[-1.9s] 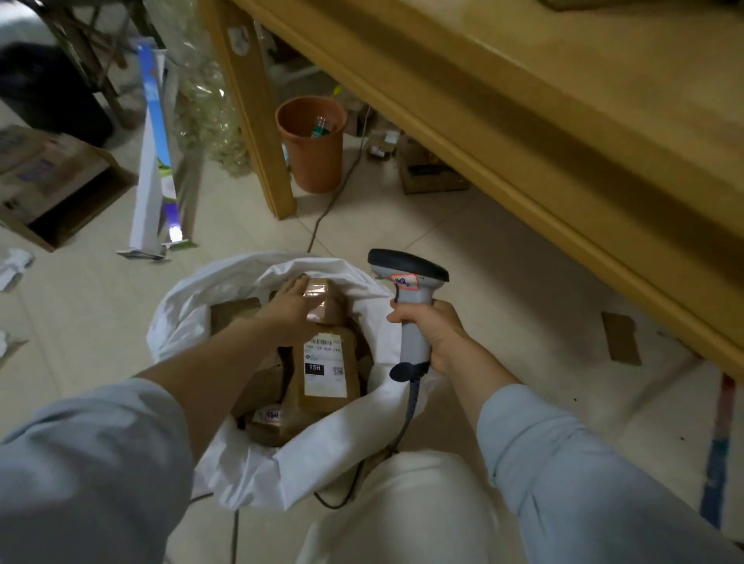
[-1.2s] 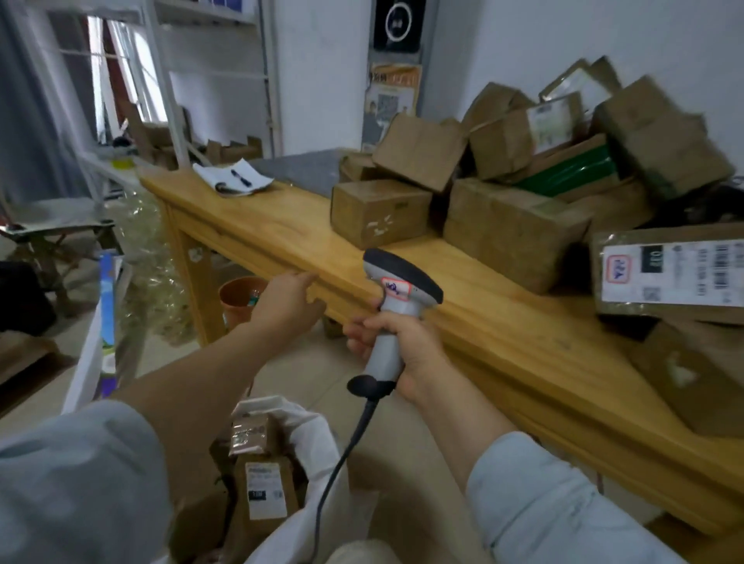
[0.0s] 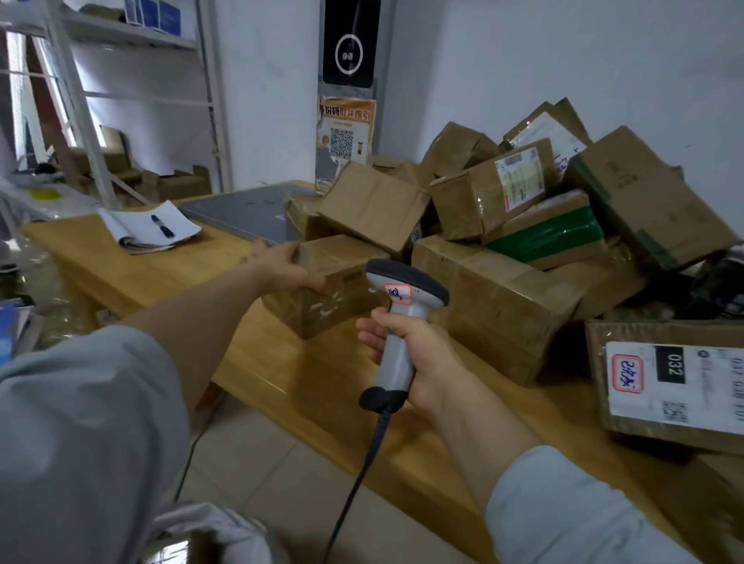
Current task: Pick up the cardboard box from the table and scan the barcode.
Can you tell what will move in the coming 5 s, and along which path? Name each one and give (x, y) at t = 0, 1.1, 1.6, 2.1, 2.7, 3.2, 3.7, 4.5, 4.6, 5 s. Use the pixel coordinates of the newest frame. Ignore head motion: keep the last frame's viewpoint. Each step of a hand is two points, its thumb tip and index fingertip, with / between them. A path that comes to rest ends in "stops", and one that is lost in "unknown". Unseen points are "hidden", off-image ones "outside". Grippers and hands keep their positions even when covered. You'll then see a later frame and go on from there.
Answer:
gray handheld barcode scanner: (403, 323) (477, 452) (490, 474) (429, 533) outside outside outside outside outside (273, 558)
large white bag: (215, 537) (215, 537) (215, 537) (215, 537) (215, 537) (215, 537) (215, 537) (215, 537) (215, 537) outside
tape-wrapped cardboard box with 032 label: (325, 285) (341, 456) (322, 458) (200, 397) (130, 373) (88, 381) (36, 395) outside outside (166, 561)
left hand: (331, 287)/(296, 245) (333, 342)/(305, 330) (322, 421)/(261, 368) (224, 410)/(189, 389) (169, 374)/(136, 359) (144, 376)/(117, 356) (112, 388)/(86, 364) outside outside/(97, 547) outside/(160, 545)
right hand: (365, 315)/(368, 313) (428, 413)/(426, 411) (445, 443)/(429, 457) (348, 532)/(377, 548) (281, 556)/outside outside (196, 557)/outside outside outside outside

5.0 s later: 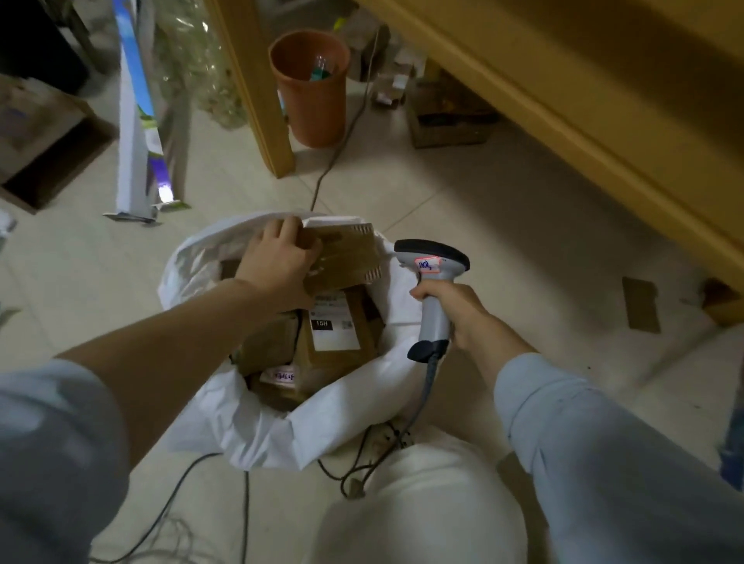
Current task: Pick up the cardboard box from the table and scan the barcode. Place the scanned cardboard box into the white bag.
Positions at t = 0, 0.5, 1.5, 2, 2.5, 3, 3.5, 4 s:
gray handheld barcode scanner: (435, 291) (440, 280) (461, 288) (467, 294) (474, 320) (539, 341) hidden hidden
large white bag: (296, 349) (324, 341) (340, 341) (339, 344) (341, 359) (355, 389) stops
tape-wrapped cardboard box with 032 label: (331, 259) (345, 277) (383, 300) (389, 310) (394, 319) (405, 319) stops
left hand: (319, 298)/(321, 244) (334, 308)/(353, 260) (379, 318)/(401, 256) unknown
right hand: (404, 292)/(423, 297) (415, 281)/(434, 285) (433, 302)/(443, 289) (441, 309)/(448, 294) (446, 334)/(454, 323) (486, 330)/(489, 343) unknown

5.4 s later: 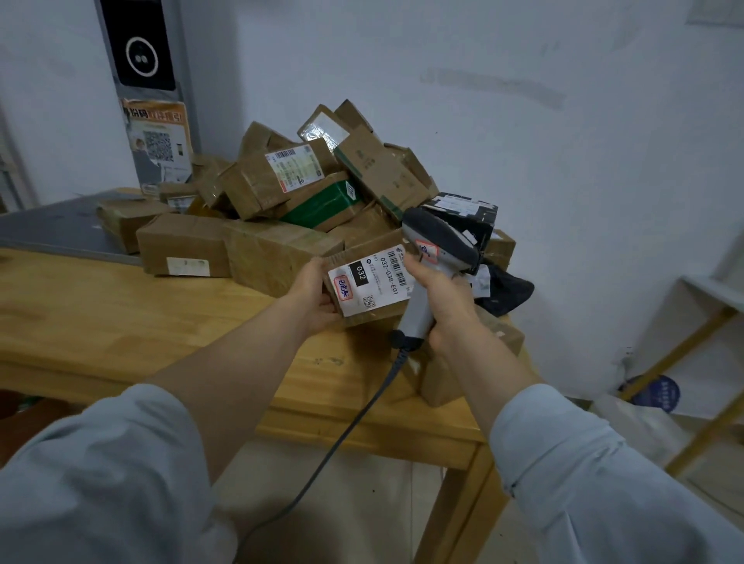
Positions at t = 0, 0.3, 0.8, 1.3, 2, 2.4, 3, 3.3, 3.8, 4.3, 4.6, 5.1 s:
gray handheld barcode scanner: (430, 270) (423, 264) (365, 305) (307, 304) (104, 384) (80, 387) (54, 389) (88, 405) (66, 513) (103, 523) (86, 553) outside
large white bag: (221, 544) (221, 544) (221, 544) (221, 544) (221, 544) (221, 544) (221, 544) (221, 544) (221, 544) outside outside outside
cardboard box with large 032 label: (372, 280) (339, 271) (266, 316) (180, 318) outside outside outside outside outside outside outside outside
left hand: (332, 262)/(352, 279) (279, 258)/(289, 264) (208, 292)/(219, 285) (153, 344)/(140, 289) outside outside outside outside outside outside outside outside
right hand: (397, 260)/(410, 267) (385, 253)/(404, 264) (331, 295)/(352, 300) (266, 290)/(294, 293) (29, 367)/(52, 398) (2, 370)/(28, 400) outside/(3, 408) outside/(40, 416) outside/(39, 511) (41, 552)/(82, 540) outside outside

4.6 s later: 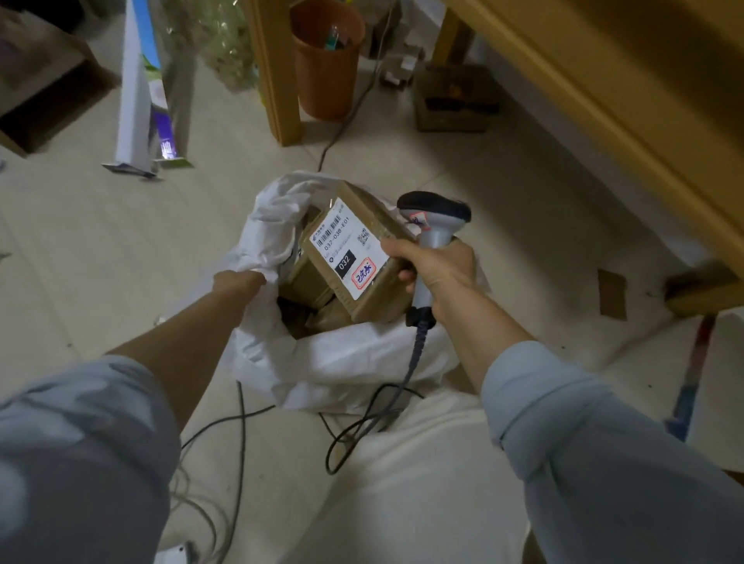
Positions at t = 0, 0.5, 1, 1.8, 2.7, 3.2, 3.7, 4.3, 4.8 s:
gray handheld barcode scanner: (431, 244) (376, 237) (332, 257) (403, 252) (457, 195) (459, 223) (411, 242) (431, 244) (446, 263)
large white bag: (343, 302) (341, 292) (328, 297) (316, 301) (303, 289) (329, 300) (303, 319) (304, 308) (297, 307)
cardboard box with large 032 label: (358, 252) (325, 263) (309, 305) (302, 306) stops
left hand: (265, 278)/(239, 284) (251, 271)/(254, 277) (227, 303)/(226, 286) (246, 264)/(218, 259) (162, 204)/(130, 192) (215, 257)/(200, 253) (174, 289)/(159, 286) (195, 290)/(183, 284) (186, 283)/(149, 270)
right hand: (383, 242)/(405, 253) (331, 255)/(368, 244) (297, 296)/(330, 275) (381, 267)/(395, 260) (433, 207)/(451, 192) (446, 242)/(453, 240) (403, 257)/(409, 253) (420, 260)/(433, 263) (444, 286)/(450, 277)

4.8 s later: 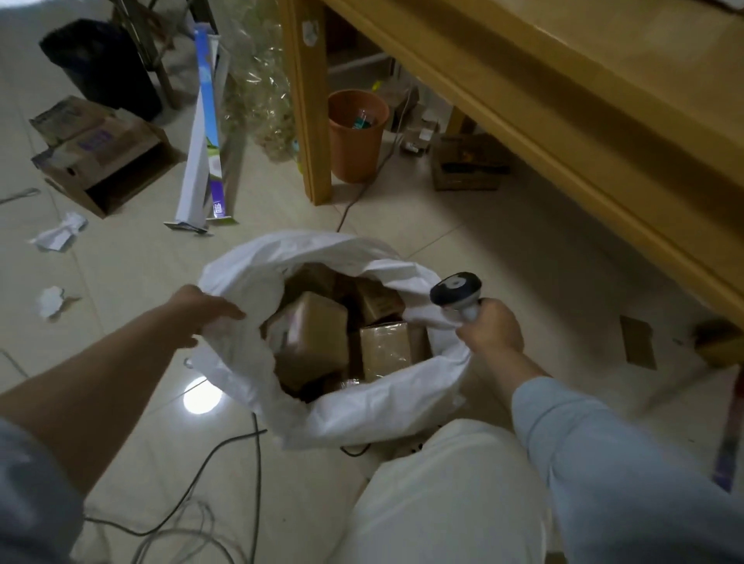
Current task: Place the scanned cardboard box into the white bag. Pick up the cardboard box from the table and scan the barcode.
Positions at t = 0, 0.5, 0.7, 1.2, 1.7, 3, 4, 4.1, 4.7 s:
gray handheld barcode scanner: (463, 305) (477, 315) (505, 285) outside hidden hidden hidden hidden hidden
large white bag: (335, 340) (348, 351) (360, 369) hidden hidden hidden hidden hidden hidden
left hand: (242, 320)/(213, 308) (258, 327)/(199, 283) (296, 298)/(238, 247) (602, 250)/(595, 151) unknown
right hand: (462, 325)/(467, 317) (464, 331)/(478, 329) (477, 295)/(490, 294) outside unknown

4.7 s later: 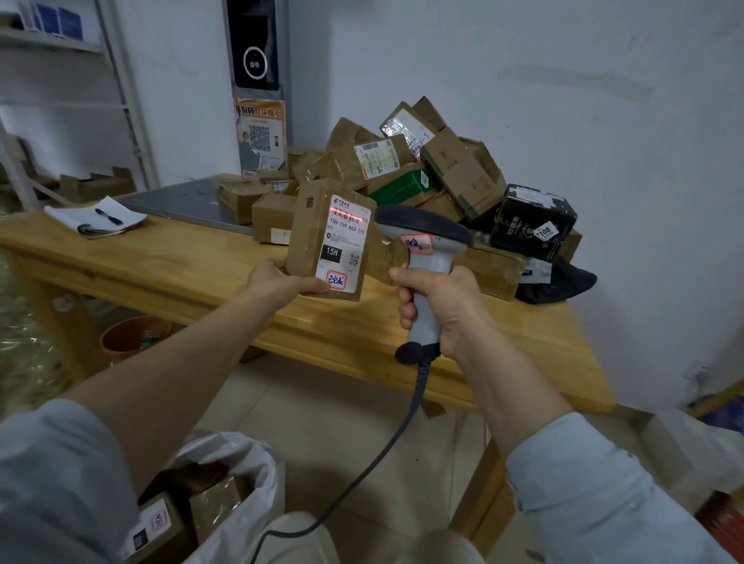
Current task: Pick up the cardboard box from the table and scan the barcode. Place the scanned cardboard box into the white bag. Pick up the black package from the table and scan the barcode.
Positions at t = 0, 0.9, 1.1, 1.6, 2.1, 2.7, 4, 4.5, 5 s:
gray handheld barcode scanner: (425, 273) (273, 376) (253, 402) (269, 431) (260, 424) (260, 437) (491, 257) (613, 222) (589, 230)
large white bag: (207, 500) (207, 500) (207, 500) (133, 499) (145, 486) (147, 498) (272, 446) hidden hidden
cardboard box with 15H label: (332, 240) (149, 398) (132, 462) (172, 458) (194, 448) (215, 470) hidden hidden hidden
left hand: (330, 285)/(298, 265) (155, 413)/(124, 418) (129, 479)/(92, 472) (151, 476)/(168, 442) (177, 476)/(192, 450) (220, 482)/(224, 443) (396, 261)/(396, 222) (517, 187)/(503, 189) (523, 194)/(513, 201)
right hand: (388, 273)/(397, 277) (240, 384)/(252, 385) (224, 415)/(232, 414) (249, 440)/(263, 441) (245, 434)/(255, 432) (243, 446)/(252, 445) (463, 261)/(467, 255) (587, 223)/(594, 222) (570, 224)/(575, 225)

